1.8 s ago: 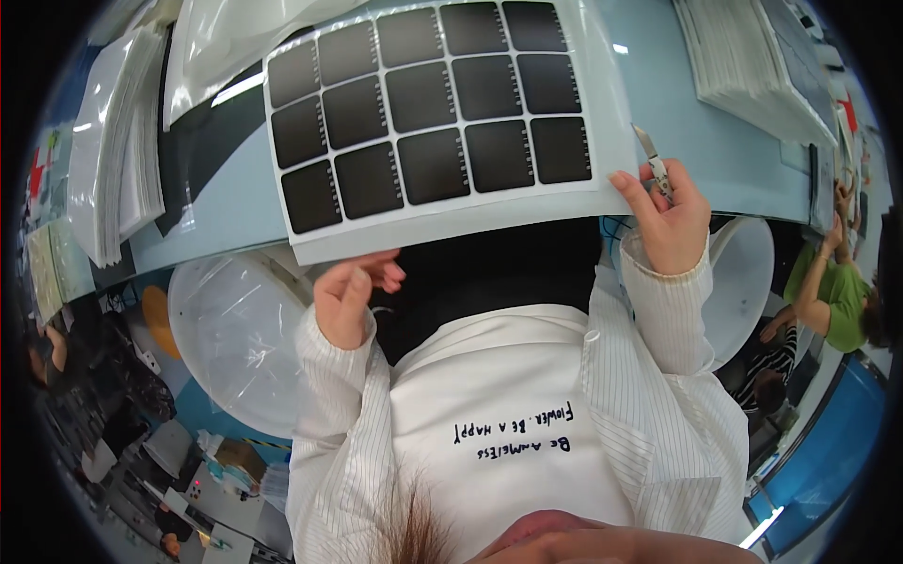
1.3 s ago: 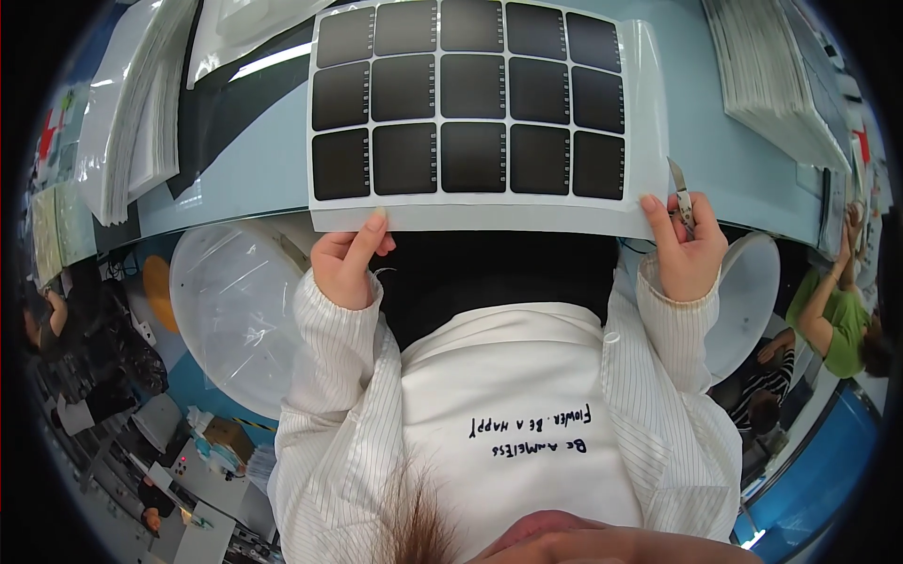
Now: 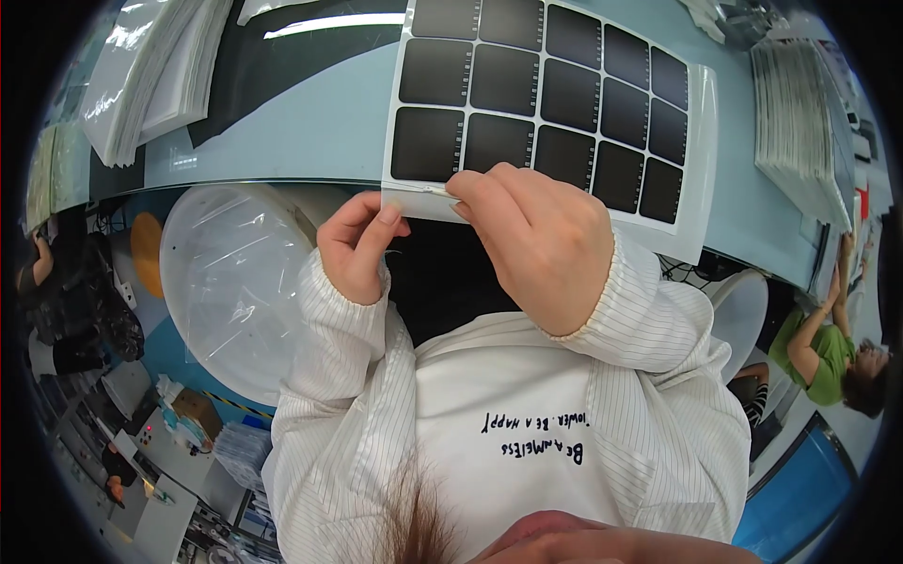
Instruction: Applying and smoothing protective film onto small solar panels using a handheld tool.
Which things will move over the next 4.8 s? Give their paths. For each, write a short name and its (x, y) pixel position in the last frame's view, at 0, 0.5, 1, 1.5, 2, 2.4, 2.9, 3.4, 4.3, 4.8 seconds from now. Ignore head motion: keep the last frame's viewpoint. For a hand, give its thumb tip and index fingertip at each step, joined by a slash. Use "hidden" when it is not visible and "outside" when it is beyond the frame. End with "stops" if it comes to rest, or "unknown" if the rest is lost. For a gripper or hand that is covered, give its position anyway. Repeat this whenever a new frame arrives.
small metal craft knife: (454, 193) (453, 192) (445, 194) (561, 212) (598, 223) (582, 220) (613, 234) (600, 223) (672, 240) (631, 233)
L-shaped white film strip: (674, 247) (686, 247) (682, 246) (702, 247) (710, 231) stops
left hand: (390, 204)/(403, 204) (399, 205)/(405, 204) (394, 199)/(404, 203) (390, 198)/(399, 201) (375, 198)/(378, 206) (522, 264)/(504, 196) (563, 221)/(574, 190) (516, 217)/(533, 198) (503, 206)/(526, 193) (495, 202)/(527, 192)
right hand: (480, 211)/(469, 188) (488, 224)/(468, 188) (480, 228)/(469, 203) (593, 241)/(576, 217) (629, 244)/(614, 224) (614, 245)/(600, 220) (640, 260)/(630, 236) (624, 254)/(619, 226) (695, 261)/(689, 245) (651, 258)/(648, 238)

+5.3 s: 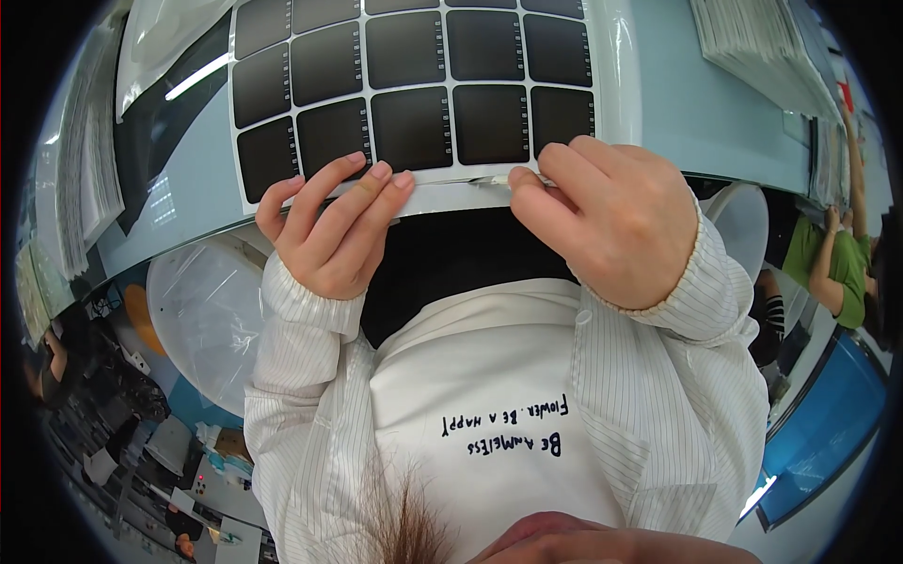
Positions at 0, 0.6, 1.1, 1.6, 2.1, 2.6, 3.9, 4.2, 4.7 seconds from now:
small metal craft knife: (512, 180) (582, 173) (600, 177) (611, 177) (670, 184) (714, 216) (795, 294) hidden hidden
L-shaped white film strip: (619, 133) (619, 133) (619, 133) (619, 133) (619, 133) (667, 216) (767, 285) (740, 274) (766, 285)
left hand: (377, 194)/(400, 173) (377, 190)/(400, 173) (376, 190)/(396, 173) (374, 190)/(395, 173) (373, 190)/(396, 173) (493, 253)/(516, 250) (512, 212)/(533, 126) (461, 213)/(478, 167) (440, 218)/(447, 180)
right hand: (548, 204)/(540, 187) (615, 191)/(598, 171) (638, 197)/(623, 180) (645, 203)/(629, 183) (691, 197)/(687, 184) (707, 220)/(709, 205) (795, 274)/(799, 276) (735, 298)/(742, 300) (749, 295)/(752, 310)

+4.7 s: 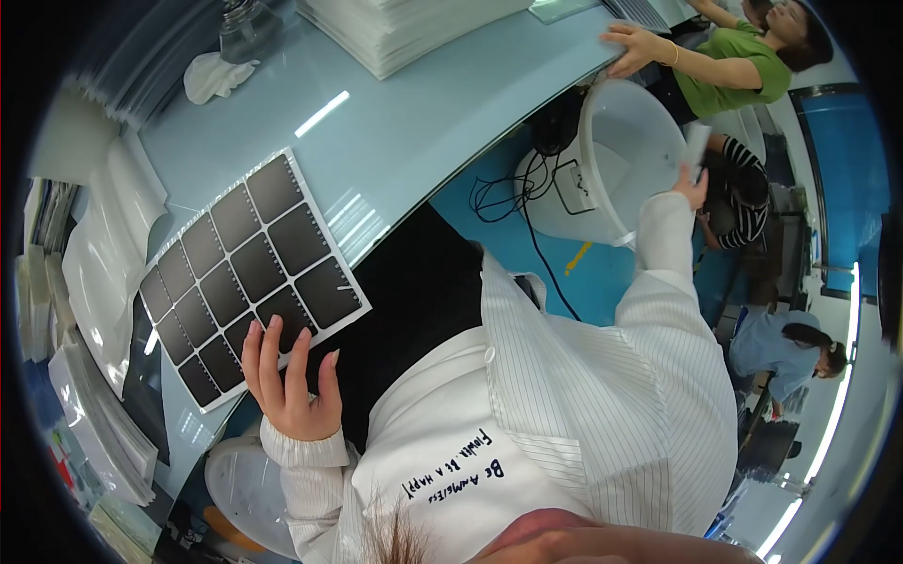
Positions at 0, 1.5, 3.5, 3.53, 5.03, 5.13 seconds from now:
white sheet of fifteen small solar panels: (226, 293) (238, 290) (238, 262) stops
glossy translucent film sheet: (110, 251) (110, 251) (110, 251) (110, 251) (72, 337) (67, 354)
left hand: (328, 349)/(306, 327) (285, 345)/(283, 340) (318, 303)/(292, 300) (318, 305)/(292, 301) unknown
right hand: (691, 168)/(706, 177) (367, 215)/(362, 243) outside outside (98, 214)/(140, 264) (121, 225)/(159, 297)

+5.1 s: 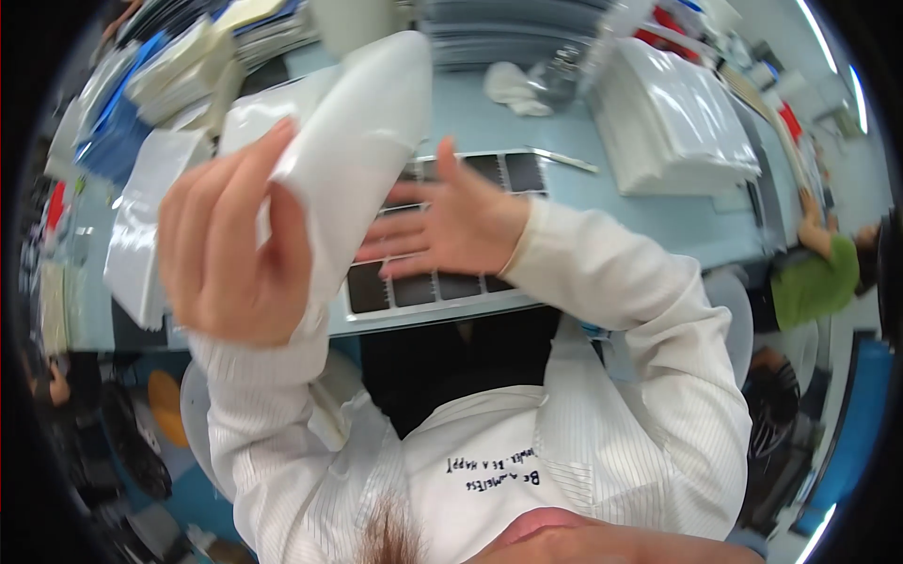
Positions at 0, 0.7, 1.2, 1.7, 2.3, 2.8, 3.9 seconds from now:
white sheet of fifteen small solar panels: (449, 237) (449, 237) (449, 237) (449, 237) (449, 237) (449, 237) (367, 280)
glossy translucent film sheet: (353, 148) (454, 228) (417, 259) (452, 225) (452, 222) (463, 222) (521, 268)
left hand: (275, 155)/(280, 125) (299, 228)/(239, 191) (224, 275)/(282, 240) (334, 245)/(290, 175) (337, 241)/(308, 185) (341, 260)/(319, 198) (291, 349)/(315, 317)
right hand: (454, 131)/(369, 198) (547, 298)/(480, 252) (522, 294)/(494, 242) (590, 224)/(574, 195) (565, 216)/(579, 193) unknown

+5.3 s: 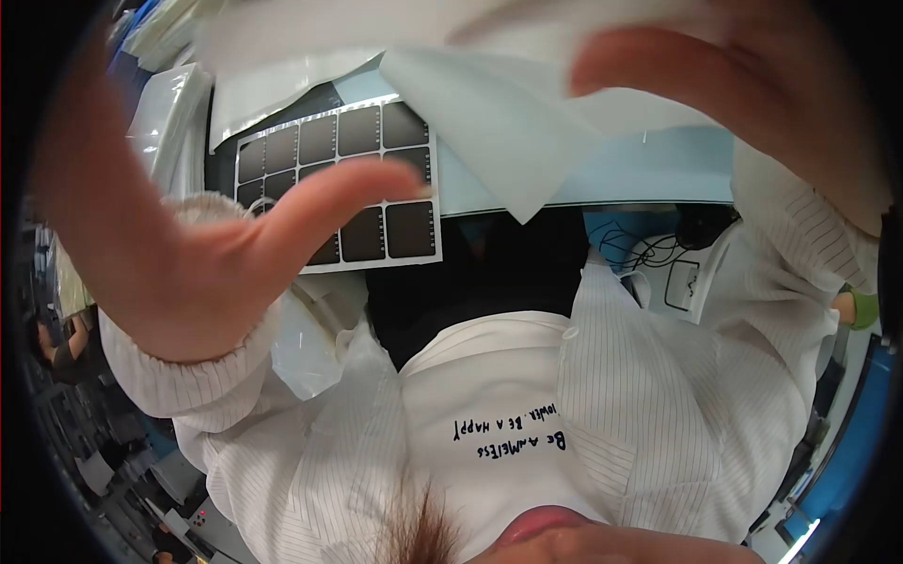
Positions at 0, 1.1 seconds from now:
glossy translucent film sheet: (494, 63) (439, 131)
left hand: (327, 169)/outside (322, 114)/(307, 96)
right hand: (682, 66)/outside (643, 95)/(559, 98)

